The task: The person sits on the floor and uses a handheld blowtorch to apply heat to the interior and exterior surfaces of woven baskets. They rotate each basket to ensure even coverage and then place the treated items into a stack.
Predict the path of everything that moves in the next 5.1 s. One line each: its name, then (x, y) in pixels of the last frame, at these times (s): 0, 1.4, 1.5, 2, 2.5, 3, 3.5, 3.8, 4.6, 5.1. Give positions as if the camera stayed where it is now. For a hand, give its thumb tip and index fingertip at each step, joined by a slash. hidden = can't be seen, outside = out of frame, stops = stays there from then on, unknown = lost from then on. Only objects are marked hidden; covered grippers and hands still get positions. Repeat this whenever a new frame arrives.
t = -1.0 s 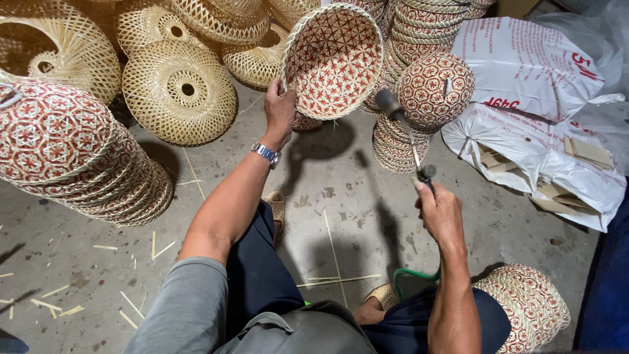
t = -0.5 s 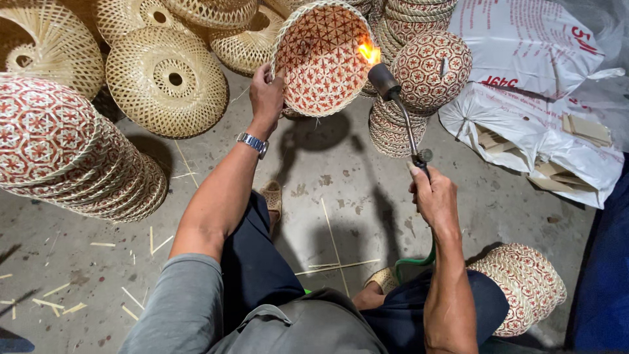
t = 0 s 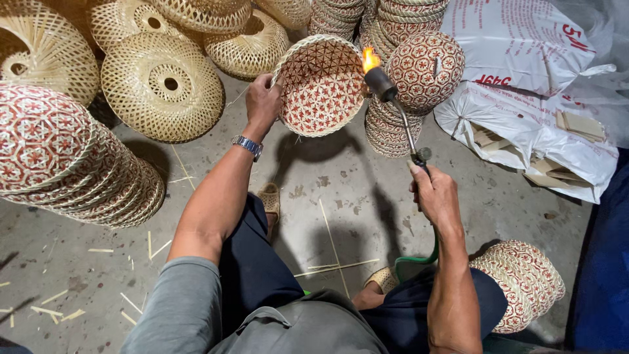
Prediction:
red-patterned woven basket: (320, 86) (324, 91) (323, 91) (335, 83) (307, 53) (284, 48) (278, 48) (288, 54) (299, 112) (304, 121)
blowtorch with green hose: (406, 126) (362, 106) (381, 107) (358, 111) (376, 138) (361, 145) (364, 146) (383, 137) (400, 151) (398, 156)
left hand: (281, 79)/(278, 82) (286, 82)/(284, 76) (286, 83)/(283, 76) (295, 84)/(292, 77) (271, 70)/(259, 61) (257, 76)/(254, 65) (261, 87)/(266, 86) (258, 89)/(267, 88) (268, 76)/(269, 70) (294, 85)/(315, 75)
right hand: (412, 166)/(413, 184) (380, 146)/(381, 159) (390, 147)/(389, 160) (369, 146)/(372, 160) (384, 173)/(388, 186) (368, 184)/(372, 198) (381, 182)/(381, 200) (399, 178)/(397, 194) (425, 186)/(417, 198) (418, 188)/(418, 209)

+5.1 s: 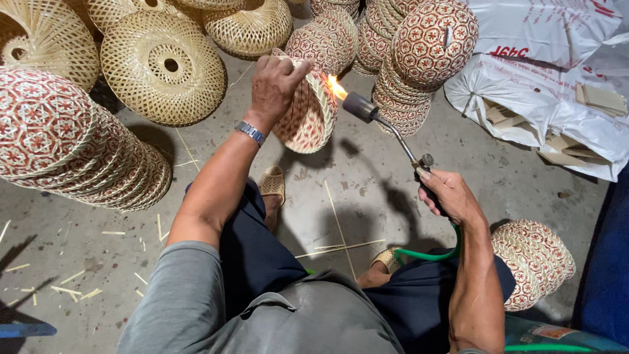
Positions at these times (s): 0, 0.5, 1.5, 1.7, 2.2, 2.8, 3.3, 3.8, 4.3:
red-patterned woven basket: (304, 106) (308, 97) (296, 86) (294, 74) (287, 59) (283, 68) (291, 74) (276, 79) (281, 71)
blowtorch with green hose: (401, 140) (384, 142) (401, 130) (403, 130) (396, 132) (394, 118) (374, 123) (370, 129) (370, 137)
left hand: (292, 69)/(314, 57) (306, 91)/(306, 75) (250, 60)/(255, 69) (239, 53)/(249, 57) (229, 50)/(245, 41) (231, 49)/(242, 53) (255, 54)/(264, 65) (237, 62)/(243, 62) (234, 59)/(248, 46)
right hand: (422, 173)/(422, 194) (405, 172)/(408, 193) (428, 169)/(419, 180) (426, 168)/(418, 181) (415, 169)/(412, 186) (416, 155)/(414, 173) (397, 154)/(400, 176) (389, 164)/(394, 185) (390, 170)/(393, 190)

